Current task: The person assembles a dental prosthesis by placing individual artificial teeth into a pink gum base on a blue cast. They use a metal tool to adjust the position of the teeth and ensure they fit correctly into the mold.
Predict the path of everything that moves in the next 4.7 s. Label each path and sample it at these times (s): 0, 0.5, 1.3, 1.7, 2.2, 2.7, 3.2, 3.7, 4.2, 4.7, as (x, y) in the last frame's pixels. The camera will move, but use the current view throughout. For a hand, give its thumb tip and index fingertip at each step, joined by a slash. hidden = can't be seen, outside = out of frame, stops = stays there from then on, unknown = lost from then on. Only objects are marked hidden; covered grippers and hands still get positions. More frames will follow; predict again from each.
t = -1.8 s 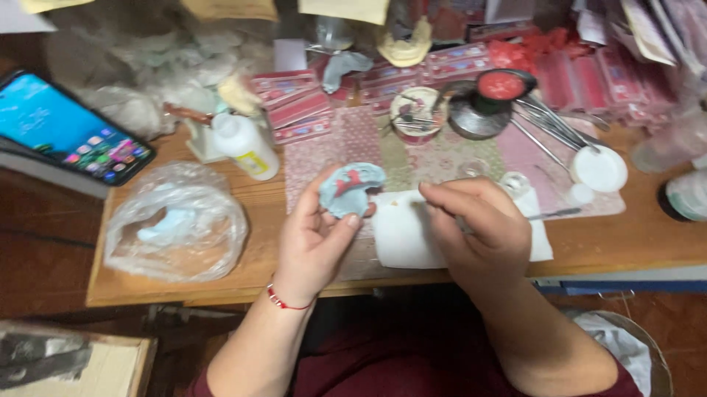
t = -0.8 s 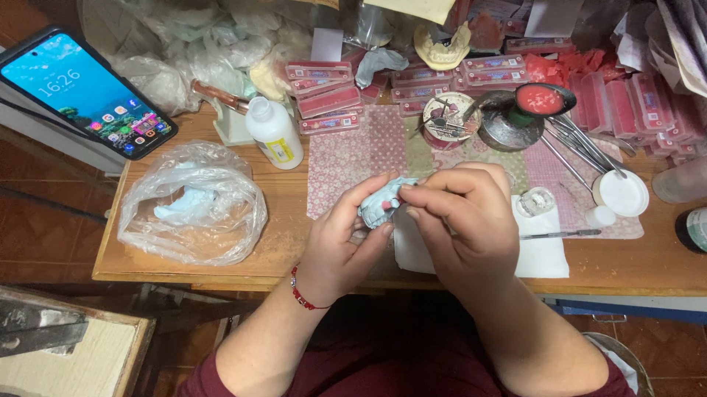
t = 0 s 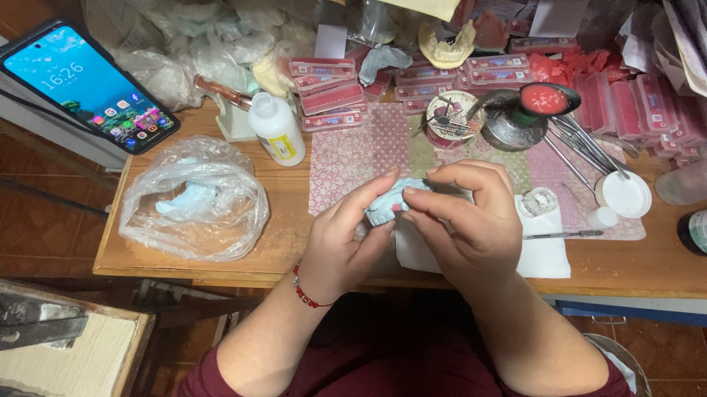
blue dental cast with pink gum base: (391, 202) (404, 210) (407, 212) (406, 212) (399, 212) (383, 216) (385, 228) (387, 237) stops
small artificial tooth: hidden (422, 217) (426, 217) (425, 217) (401, 218) (388, 217) (406, 232) (407, 236) (407, 241) (409, 242)
left hand: (390, 220)/(388, 176) (392, 224)/(400, 186) (394, 228)/(404, 188) (390, 229)/(402, 189) (393, 235)/(398, 189) (377, 228)/(385, 192) (397, 240)/(400, 207) (403, 247)/(404, 221) stops
right hand: (408, 211)/(412, 192) (416, 225)/(436, 215) (421, 222)/(436, 214) (419, 225)/(433, 214) (408, 234)/(431, 213) (456, 231)/(454, 203) (417, 230)/(413, 224) (423, 243)/(419, 232) (424, 248)/(420, 237) (425, 249)/(422, 239)

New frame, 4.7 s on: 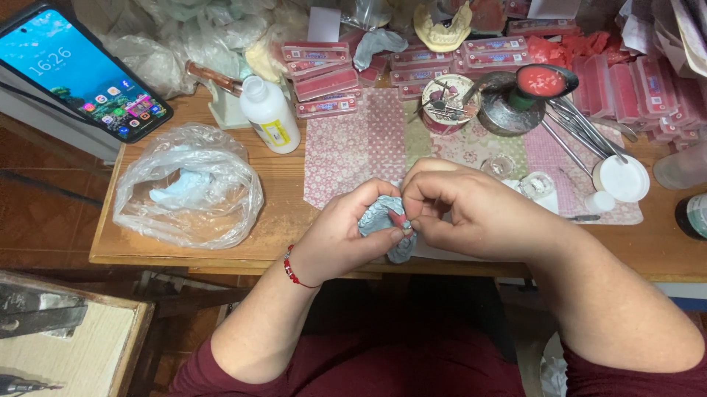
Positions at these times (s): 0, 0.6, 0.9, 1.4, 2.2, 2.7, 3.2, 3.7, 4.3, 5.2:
blue dental cast with pink gum base: (386, 224) (385, 222) (385, 223) (361, 177) (353, 167) (356, 168) (365, 171) (369, 173) (374, 186) (382, 187)
small artificial tooth: (407, 224) (406, 222) (406, 221) (366, 167) (349, 149) (354, 152) (363, 156) (368, 159) (376, 174) (384, 175)
small artificial tooth: (422, 185) (422, 185) (422, 185) (422, 185) (430, 176) (435, 171) (505, 180) (522, 183) (487, 178) (597, 176)
left hand: (402, 235)/(405, 205) (400, 235)/(403, 206) (400, 234)/(404, 207) (360, 199)/(352, 155) (366, 201)/(347, 143) (367, 202)/(349, 144) (377, 207)/(361, 148) (381, 209)/(366, 149) (385, 220)/(370, 164) (393, 219)/(379, 166)
right hand: (423, 230)/(419, 220) (414, 223)/(413, 216) (415, 220)/(414, 212) (475, 154)/(469, 146) (414, 196)/(411, 188) (450, 182)/(444, 170) (484, 193)/(536, 167) (488, 193)/(604, 162) (494, 177)/(498, 165) (594, 181)/(594, 170)

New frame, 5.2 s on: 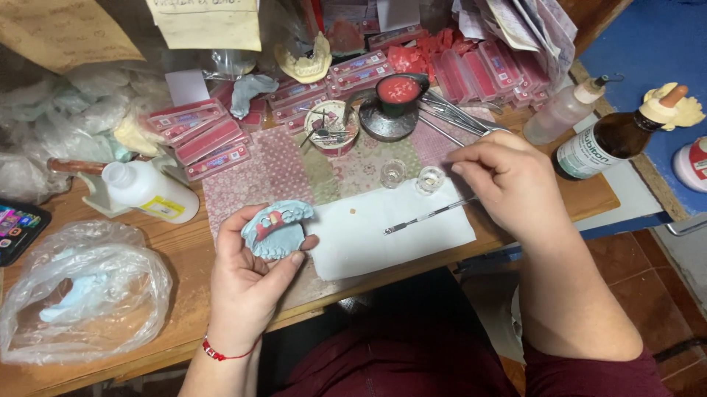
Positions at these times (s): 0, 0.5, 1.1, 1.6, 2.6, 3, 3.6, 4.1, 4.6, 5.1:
small artificial tooth: (450, 165) (440, 174) (429, 184) hidden hidden hidden hidden (432, 184) (357, 207) (294, 211)
right hand: (457, 167)/(454, 157) (437, 199)/(436, 182) (437, 191)/(439, 181) (434, 196)/(431, 181) (429, 198)/(430, 181) (429, 199)/(426, 180) (426, 198)/(427, 181) (435, 192)/(439, 181) (371, 206)/(377, 196) (307, 210)/(301, 198)

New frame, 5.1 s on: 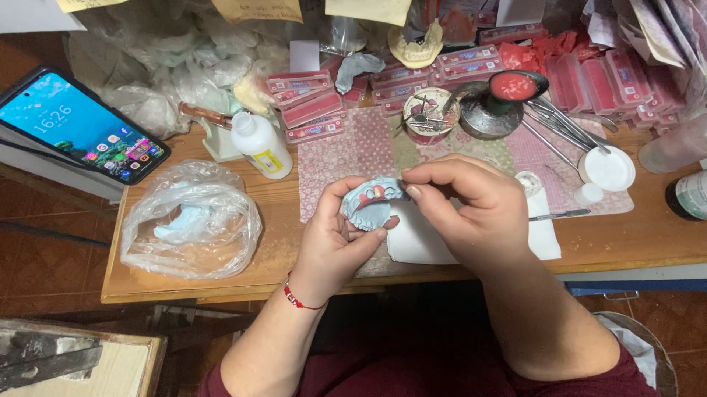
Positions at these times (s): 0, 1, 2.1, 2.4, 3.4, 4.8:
small artificial tooth: (405, 185) hidden (386, 190) (385, 191) (388, 189) (374, 185)
right hand: (413, 188)/(411, 175) (386, 204)/(386, 188) (395, 196)/(397, 184) (394, 196)/(397, 186) (398, 196)/(400, 185) (437, 184)/(435, 158)

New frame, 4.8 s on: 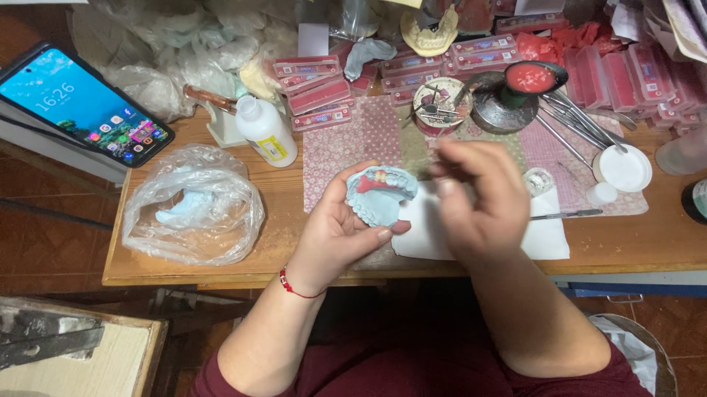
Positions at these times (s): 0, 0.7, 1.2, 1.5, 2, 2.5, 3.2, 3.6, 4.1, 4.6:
small artificial tooth: (377, 175) (371, 193) (376, 194) (371, 191) (395, 193) (400, 201) (397, 202) (396, 201) (392, 190) (394, 173)
small artificial tooth: (383, 176) (377, 193) (382, 195) (377, 192) (401, 195) (405, 203) (402, 204) (401, 203) (396, 192) (399, 175)
metal dental spatula: (540, 217) (536, 220) (534, 223) (549, 225) (569, 203) (501, 213) (520, 229) (519, 233) (503, 242) (474, 264)
left hand: (387, 234)/(374, 165) (380, 217)/(373, 173) (387, 226)/(382, 179) (382, 220)/(377, 176) (404, 229)/(401, 179) (404, 216)/(402, 181) (403, 215)/(399, 184) (402, 215)/(397, 184) (397, 213)/(391, 175) (393, 212)/(393, 159)
right hand: (450, 177)/(449, 150) (585, 244)/(563, 219) (576, 251)/(559, 223) (580, 245)/(560, 216) (512, 197)/(517, 190) (476, 212)/(487, 200) (458, 218)/(473, 208) (454, 220)/(471, 208) (449, 223)/(465, 217) (420, 226)/(440, 223)

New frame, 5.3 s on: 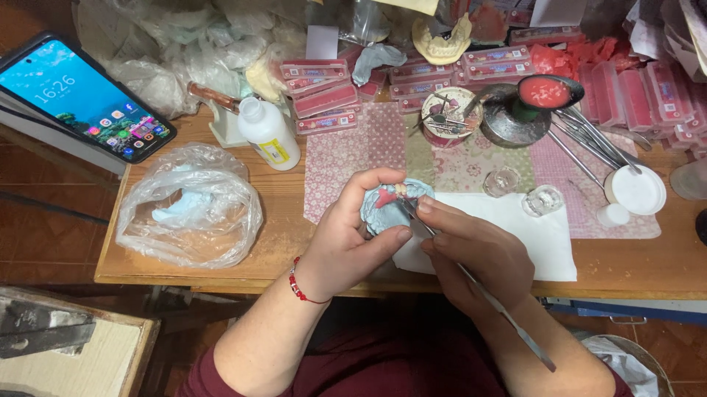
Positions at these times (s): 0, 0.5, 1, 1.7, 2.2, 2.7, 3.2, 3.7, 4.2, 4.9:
blue dental cast with pink gum base: (393, 206) (394, 207) (394, 206) (394, 206) (394, 206) (405, 220) (413, 223) stops
small artificial tooth: (398, 189) (396, 190) (396, 189) (397, 190) (397, 190) (414, 228) (423, 233) hidden hidden (414, 223)
small artificial tooth: (403, 190) (402, 190) (401, 190) (402, 190) (403, 191) (419, 226) (428, 231) hidden hidden (420, 223)
metal dental spatula: (476, 282) (458, 287) (456, 293) (455, 292) (480, 293) (479, 262) (472, 259) stops
left hand: (408, 234)/(400, 176) (406, 235)/(400, 179) (407, 236)/(398, 180) (406, 235)/(399, 182) (405, 235)/(399, 175) (405, 225)/(400, 170) (408, 224)/(412, 183) (403, 228)/(412, 186) (404, 227)/(415, 188) (410, 236)/(406, 182)
right hand: (422, 237)/(443, 236) (413, 241)/(426, 239) (411, 242)/(424, 240) (412, 243)/(424, 242) (431, 247)/(444, 243) (419, 242)/(442, 236) (412, 241)/(429, 236) (412, 238)/(428, 235) (412, 239)/(429, 234) (414, 239)/(438, 233)

